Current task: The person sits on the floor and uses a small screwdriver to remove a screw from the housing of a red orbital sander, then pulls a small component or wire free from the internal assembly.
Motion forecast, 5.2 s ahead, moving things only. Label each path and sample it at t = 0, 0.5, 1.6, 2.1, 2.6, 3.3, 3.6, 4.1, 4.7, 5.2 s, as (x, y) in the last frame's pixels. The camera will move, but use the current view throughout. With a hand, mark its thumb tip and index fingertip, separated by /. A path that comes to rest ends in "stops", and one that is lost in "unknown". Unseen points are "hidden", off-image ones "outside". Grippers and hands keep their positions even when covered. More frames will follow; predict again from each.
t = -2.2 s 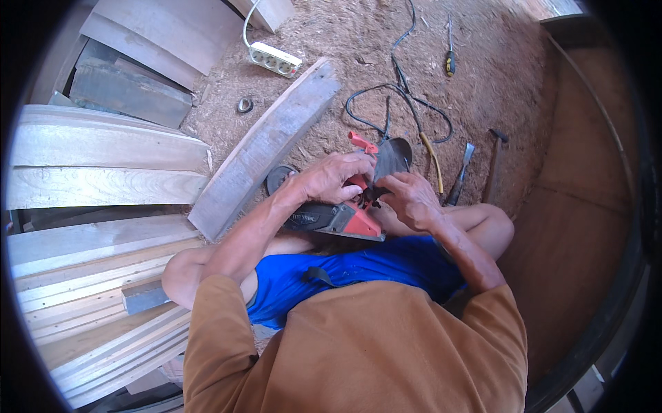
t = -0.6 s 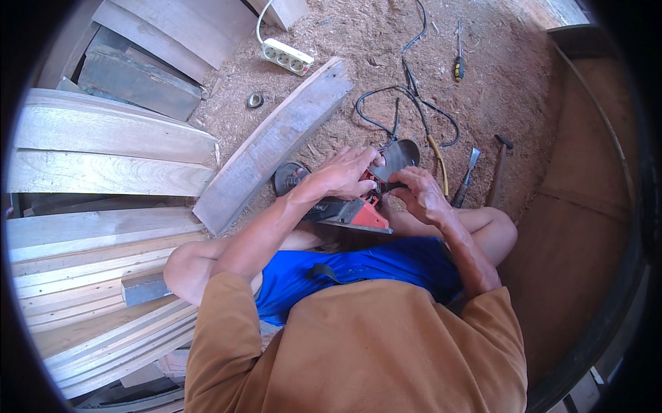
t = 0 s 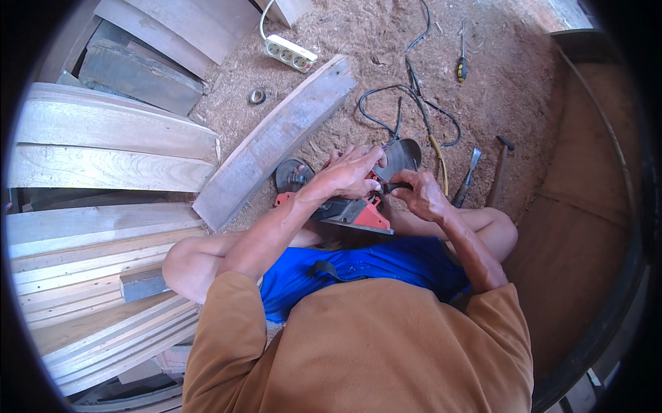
red and black handle cover: (370, 171) (369, 171) (371, 172) (371, 173) (370, 174) (370, 174) (331, 165) (331, 167) (334, 166) (374, 171)
left hand: (374, 188)/(380, 163) (375, 188)/(379, 163) (375, 190)/(380, 164) (376, 191)/(380, 165) (375, 190)/(381, 165) (375, 191)/(380, 165) (373, 193)/(386, 168) (381, 199)/(385, 185) (372, 198)/(391, 179) (374, 190)/(384, 160)
right hand: (396, 195)/(393, 183) (392, 195)/(391, 183) (394, 197)/(392, 184) (394, 199)/(391, 186) (392, 201)/(390, 186) (392, 200)/(389, 186) (398, 197)/(397, 184) (402, 198)/(405, 190) (397, 196)/(401, 189) (398, 191)/(399, 183)

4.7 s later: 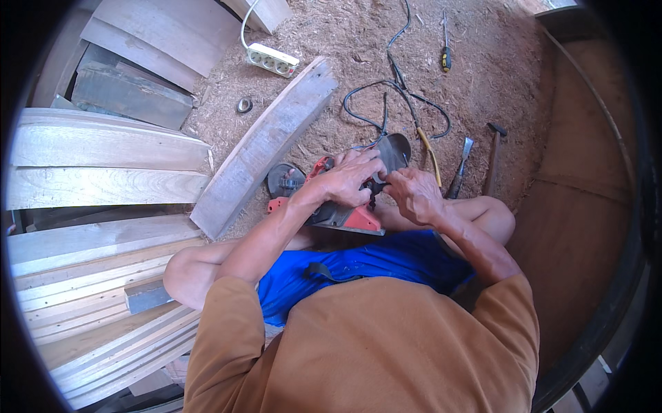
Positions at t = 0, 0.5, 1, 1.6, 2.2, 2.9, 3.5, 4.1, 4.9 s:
red and black handle cover: (323, 166) (363, 168) (367, 171) (367, 168) (364, 170) (362, 165) (364, 162) stops
left hand: (363, 195)/(380, 175) (364, 187)/(373, 157) (365, 190)/(379, 156) (366, 189)/(378, 155) (364, 189)/(375, 156) (361, 180)/(378, 158) (363, 181)/(376, 157) (366, 182)/(379, 159) (363, 176)/(377, 167)
right hand: (388, 191)/(391, 184) (388, 186)/(389, 178) (380, 190)/(387, 185) (387, 183)/(388, 181) (374, 163)/(381, 159) (385, 181)/(384, 172) (384, 180)/(382, 173) (380, 186)/(377, 174) (391, 181)/(391, 171)

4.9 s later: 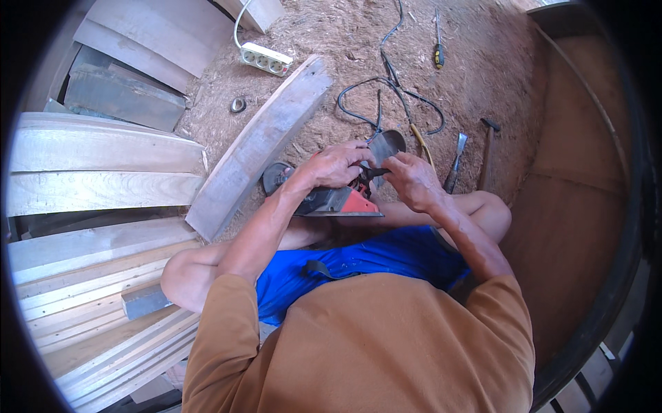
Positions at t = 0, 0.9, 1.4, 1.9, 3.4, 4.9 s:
red and black handle cover: (362, 157) (358, 153) (356, 151) (355, 154) (348, 140) (341, 159)
left hand: (359, 173)/(372, 164) (357, 174)/(366, 166) (353, 156)/(359, 130) (345, 164)/(353, 146) (326, 178)/(324, 176) (315, 150)/(323, 147)
right hand: (387, 178)/(387, 168) (384, 172)/(386, 170) (362, 148)/(361, 148) (363, 160)/(361, 151) (370, 156)/(359, 141) (366, 162)/(353, 157)

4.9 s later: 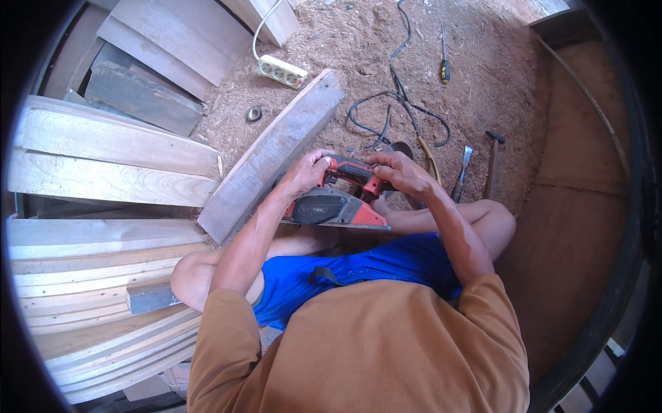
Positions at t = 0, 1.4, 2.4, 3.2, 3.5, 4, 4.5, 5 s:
red and black handle cover: (352, 168) (347, 170) (352, 166) (353, 170) (334, 163) (329, 166) (354, 169) (353, 174)
left hand: (327, 160)/(335, 157) (320, 154)/(333, 158) (326, 160)/(333, 154) (329, 164)/(340, 160) (324, 160)/(335, 157) (323, 158)/(330, 162) (325, 158)/(333, 155) (341, 181)/(341, 160)
right hand: (376, 171)/(363, 167) (363, 174)/(355, 164) (371, 166)/(366, 158) (372, 179)/(372, 161) (340, 188)/(348, 159) (338, 181)/(340, 157) (391, 183)/(386, 169) (389, 195)/(386, 180)

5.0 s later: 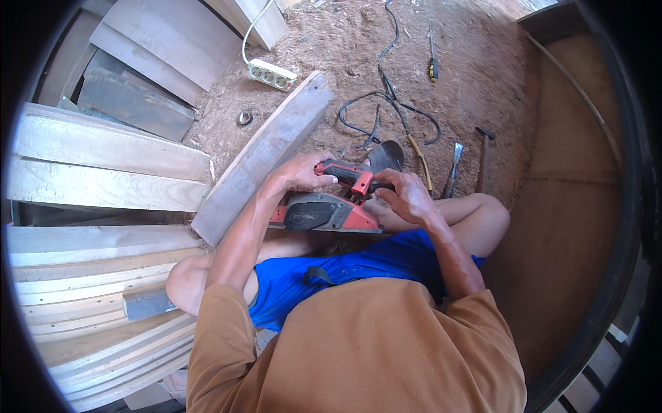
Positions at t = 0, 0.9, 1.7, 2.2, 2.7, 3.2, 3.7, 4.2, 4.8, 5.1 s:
red and grey electric planer: (325, 211) (325, 209) (325, 219) (326, 219) (325, 219) (325, 224) stops
red and black handle cover: (344, 173) (348, 175) (336, 185) (340, 187) (344, 190) (343, 191) (346, 196) (348, 195) (345, 193) (339, 197)
black power cord: (382, 186) (385, 183) (389, 197) (386, 197) (383, 195) (378, 195) (379, 193) (378, 191) (377, 191) (373, 196)
left hand: (333, 181)/(333, 160) (338, 187)/(338, 167) (319, 193)/(334, 169) (323, 192)/(340, 168) (328, 187)/(338, 177) (327, 190)/(333, 179) (332, 202)/(351, 182) (331, 198)/(354, 180) (332, 197)/(341, 182) (328, 196)/(335, 185)
right hand: (381, 194)/(378, 178) (383, 190)/(383, 177) (376, 199)/(370, 194) (373, 200)/(368, 192) (364, 201)/(363, 192) (348, 212)/(355, 190) (349, 209)/(353, 195) (348, 208)/(351, 197) (347, 207)/(349, 196) (341, 213)/(349, 195)

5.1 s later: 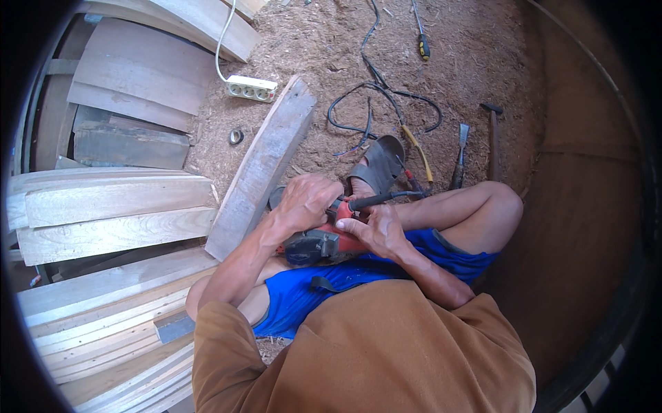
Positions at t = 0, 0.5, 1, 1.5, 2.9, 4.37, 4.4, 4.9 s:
red and black handle cover: (336, 208) (336, 217) (341, 220) (343, 221) (345, 212) stops
black power cord: (372, 200) (374, 209) (381, 210) (383, 212) (381, 207) (382, 201) (382, 201) (382, 209)
left hand: (325, 208)/(329, 197) (325, 213)/(332, 205) (330, 217)/(341, 204) (339, 215)/(340, 208) (350, 225)/(342, 204) (359, 216)/(348, 201) (359, 216)/(348, 201) (354, 221)/(341, 201)
right hand: (339, 225)/(347, 203) (348, 219)/(345, 214) (367, 215)/(355, 208) (375, 215)/(368, 210) (352, 224)/(353, 218) (372, 204)/(365, 198) (373, 203)/(366, 197) (355, 231)/(350, 217)

